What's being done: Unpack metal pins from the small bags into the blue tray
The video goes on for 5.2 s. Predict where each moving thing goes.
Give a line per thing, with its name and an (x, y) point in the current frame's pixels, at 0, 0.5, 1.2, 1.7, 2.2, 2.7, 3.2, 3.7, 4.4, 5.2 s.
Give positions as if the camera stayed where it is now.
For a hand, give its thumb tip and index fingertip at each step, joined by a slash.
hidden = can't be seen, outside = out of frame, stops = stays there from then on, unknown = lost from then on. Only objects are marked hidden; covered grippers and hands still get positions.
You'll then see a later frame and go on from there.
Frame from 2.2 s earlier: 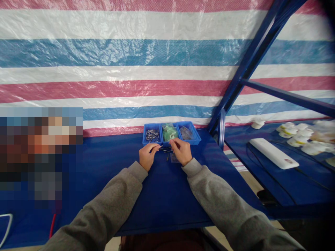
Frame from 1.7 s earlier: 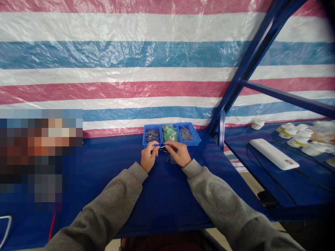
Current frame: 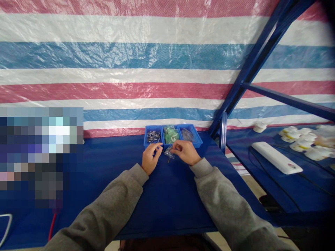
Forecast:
small clear plastic bag: (169, 153) (164, 151) (164, 151) (165, 152) (165, 151) (165, 151) (165, 151) (167, 150) (165, 151) (165, 148)
right hand: (171, 151)/(174, 151) (168, 148)/(167, 148) (169, 152)/(168, 151) (168, 151)/(167, 151) (166, 151)/(166, 153) (167, 150)/(166, 147) (168, 149)/(166, 150) (170, 147)/(168, 146) (167, 150)/(168, 150) (168, 151)/(166, 148)

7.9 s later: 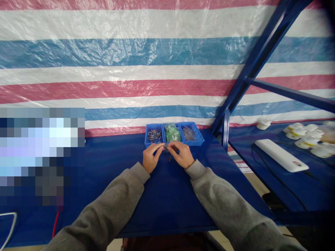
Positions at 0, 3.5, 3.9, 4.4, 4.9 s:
left hand: (163, 149)/(165, 146) (151, 143)/(155, 139) (163, 148)/(166, 144) (166, 149)/(167, 147) (166, 147)/(167, 146)

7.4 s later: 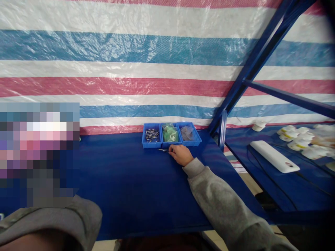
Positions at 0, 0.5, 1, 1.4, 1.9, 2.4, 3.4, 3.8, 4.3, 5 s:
bent metal pin: hidden hidden (166, 149) (168, 146) (165, 144) (165, 143) (169, 141) (169, 142) (165, 144) (165, 144)
right hand: (171, 152)/(170, 152) (169, 152)/(169, 152) (167, 148)/(166, 150) (169, 143)/(169, 148) (168, 144)/(167, 145) (167, 142)/(167, 143) (172, 141)/(170, 146) (172, 141)/(171, 146) (169, 144)/(167, 146) (168, 145)/(166, 147)

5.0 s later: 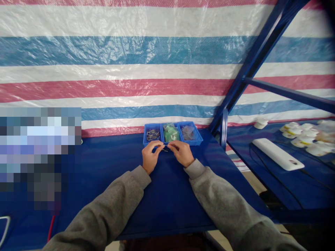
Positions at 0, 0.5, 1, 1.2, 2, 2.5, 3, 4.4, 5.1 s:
bent metal pin: hidden hidden hidden hidden (171, 149) (168, 151) (169, 148) (167, 145) (167, 143)
right hand: (169, 145)/(167, 147) (171, 143)/(169, 145) (171, 143)/(170, 145) (171, 143)/(170, 145) (178, 154)/(179, 152) (171, 151)/(171, 152) (171, 143)/(173, 144) (169, 144)/(170, 149) (169, 144)/(168, 147)

